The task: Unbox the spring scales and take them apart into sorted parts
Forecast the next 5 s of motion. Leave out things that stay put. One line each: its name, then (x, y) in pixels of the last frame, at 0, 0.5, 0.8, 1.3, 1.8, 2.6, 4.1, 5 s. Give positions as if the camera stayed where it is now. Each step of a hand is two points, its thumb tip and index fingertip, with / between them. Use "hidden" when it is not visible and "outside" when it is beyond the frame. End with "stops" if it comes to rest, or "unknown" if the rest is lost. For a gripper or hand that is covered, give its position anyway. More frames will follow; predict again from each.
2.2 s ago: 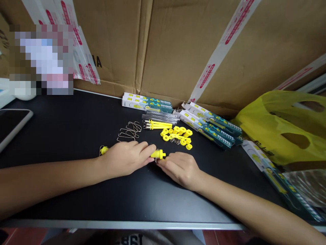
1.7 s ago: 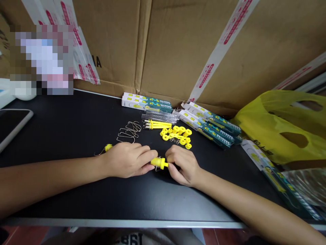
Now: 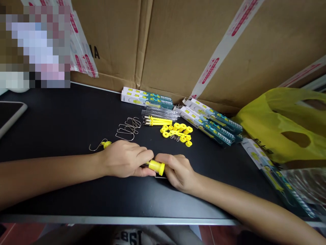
yellow scale rod with spring: (106, 144) (105, 146) (105, 146) (104, 146) (101, 148) (103, 143) stops
yellow end cap: (157, 167) (158, 164) (159, 164) (158, 167) (159, 162) (153, 159) (158, 155) (182, 134)
wire loop handle: (160, 178) (161, 175) (162, 175) (162, 178) (164, 173) (164, 151) hidden hidden
clear plastic tube: (145, 165) (147, 163) (147, 162) (146, 165) hidden hidden (149, 155) (151, 154)
metal hook: (95, 147) (94, 149) (94, 148) (93, 149) (91, 150) (87, 148) stops
left hand: (156, 172)/(144, 160) (157, 171)/(148, 157) (156, 170)/(149, 159) (155, 171)/(145, 163) (157, 168)/(149, 158) (149, 159)/(146, 155) (151, 157)/(150, 151) (150, 155)/(149, 151)
right hand: (164, 163)/(154, 163) (164, 160)/(156, 160) (163, 161)/(156, 160) (163, 164)/(154, 162) (164, 160)/(157, 160) (164, 143)/(159, 142) (160, 161)/(160, 154) (184, 132)/(183, 130)

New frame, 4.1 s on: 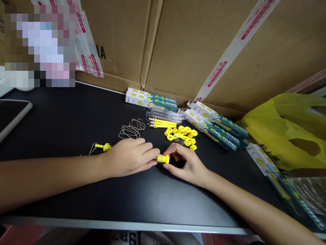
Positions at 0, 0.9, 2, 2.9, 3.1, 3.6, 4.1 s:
yellow scale rod with spring: (106, 147) (107, 146) (116, 148) (116, 148) (116, 148) (107, 146) (107, 146)
yellow end cap: (163, 159) (188, 138) (169, 157) (165, 159) (166, 157) (167, 156) (204, 134)
clear plastic tube: (154, 159) (157, 158) (134, 151) (134, 151) (134, 151) (156, 158) (158, 161)
flat yellow link: hidden (155, 158) (146, 153) (146, 153) (146, 153) hidden hidden
left hand: (156, 160)/(154, 154) (155, 159)/(154, 154) (157, 204)/(150, 188) (157, 204)/(152, 187) (158, 201)/(151, 186) (160, 161)/(154, 156) (159, 161)/(155, 157)
right hand: (165, 165)/(165, 158) (190, 136)/(189, 134) (171, 159)/(170, 155) (168, 163)/(169, 156) (167, 159)/(169, 155) (167, 159)/(168, 154) (202, 135)/(205, 133)

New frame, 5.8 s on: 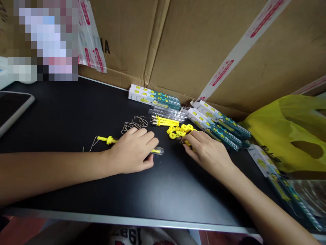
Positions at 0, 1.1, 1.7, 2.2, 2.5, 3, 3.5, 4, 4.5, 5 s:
yellow scale rod with spring: (110, 140) (159, 143) (154, 144) (156, 143) (155, 148) (156, 149) (156, 150) (159, 146) (152, 149) (153, 147)
clear plastic tube: (156, 150) (177, 142) (193, 136) (229, 111) (188, 109) (169, 111) stops
flat yellow link: (155, 151) (183, 141) (190, 137) (175, 144) (169, 143) (172, 147) (176, 148) (179, 150) (173, 157) (173, 147)
metal hook: (92, 145) (113, 141) hidden hidden hidden hidden hidden hidden hidden hidden
left hand: (151, 152)/(150, 148) (157, 147)/(160, 140) (159, 150)/(158, 140) (159, 146)/(154, 147) (159, 150)/(153, 151) (159, 151)/(155, 152) (159, 152)/(156, 151) (158, 149)/(157, 149) (154, 150)/(147, 153) (155, 148)/(148, 152)
right hand: (186, 143)/(186, 142) (196, 138)/(198, 138) (224, 125)/(222, 129) (261, 107)/(259, 114) (195, 113)/(200, 109) (181, 114)/(182, 110) (172, 149)/(168, 145) (173, 155)/(174, 152) (181, 145)/(176, 144) (171, 158)/(169, 148)

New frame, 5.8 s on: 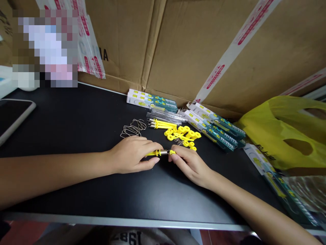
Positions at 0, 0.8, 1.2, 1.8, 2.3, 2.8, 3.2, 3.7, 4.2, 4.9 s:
yellow scale rod with spring: (153, 153) (154, 158) (159, 161) (160, 160) (161, 158) (155, 161) (152, 160) (166, 165) (160, 145) (160, 159)
flat yellow link: (172, 152) (166, 159) (164, 162) (166, 163) (176, 157) (183, 138) (181, 140) stops
left hand: (157, 158)/(160, 153) (156, 159)/(158, 157) (160, 162)/(158, 160) (159, 159)/(158, 158) (159, 160)/(161, 156) (157, 162)/(159, 157) (146, 160)/(158, 155) (158, 163)/(160, 164) (158, 141)/(160, 147) (160, 160)/(155, 163)
right hand: (170, 156)/(170, 164) (167, 160)/(168, 164) (166, 163)/(168, 166) (167, 159)/(169, 168) (172, 153)/(173, 161) (185, 137)/(187, 136) (186, 137)/(188, 135) (164, 168)/(165, 171) (171, 165)/(170, 164) (165, 171)/(172, 173)

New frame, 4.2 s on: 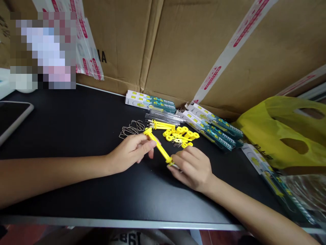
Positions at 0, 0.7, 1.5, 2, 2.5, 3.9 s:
yellow scale rod with spring: (158, 146) (159, 159) (159, 165) (159, 161) (157, 165) (159, 161)
metal hook: hidden (171, 162) (171, 162) (168, 154) (166, 158) (167, 154)
left hand: (156, 142)/(158, 148) (158, 160)/(153, 164) (160, 170)/(161, 161) (155, 164)/(168, 146) (159, 169)/(167, 150) (153, 160)/(152, 161)
right hand: (169, 165)/(169, 164) (163, 172)/(171, 173) (170, 158)/(172, 163) (162, 167)/(161, 176) (161, 171)/(165, 182) (157, 166)/(159, 179)

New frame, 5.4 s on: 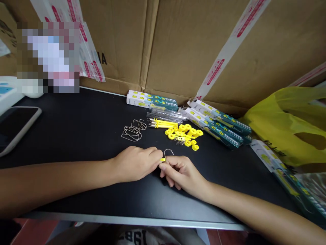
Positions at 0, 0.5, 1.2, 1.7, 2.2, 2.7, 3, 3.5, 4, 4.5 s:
yellow scale rod with spring: (162, 160) (162, 161) (163, 162) (164, 162) (164, 163) (150, 123) (161, 160) (163, 176) (161, 169) (158, 159)
metal hook: (168, 153) (167, 155) (168, 155) (169, 156) (169, 158) (163, 175) (171, 146) (141, 135) (134, 133) (134, 133)
left hand: (156, 160)/(152, 163) (156, 160)/(153, 163) (156, 159)/(152, 164) (158, 161)/(153, 164) (159, 161)/(153, 164) (151, 132)/(145, 137) (160, 161)/(153, 161) (160, 174)/(155, 169) (158, 167)/(155, 162) (157, 161)/(157, 153)
right hand: (159, 166)/(162, 178) (159, 166)/(164, 179) (160, 166)/(164, 182) (161, 169)/(166, 186) (162, 174)/(167, 186) (163, 181)/(176, 193) (165, 157)/(173, 168) (141, 144)/(150, 147) (149, 132)/(151, 141) (158, 161)/(161, 166)

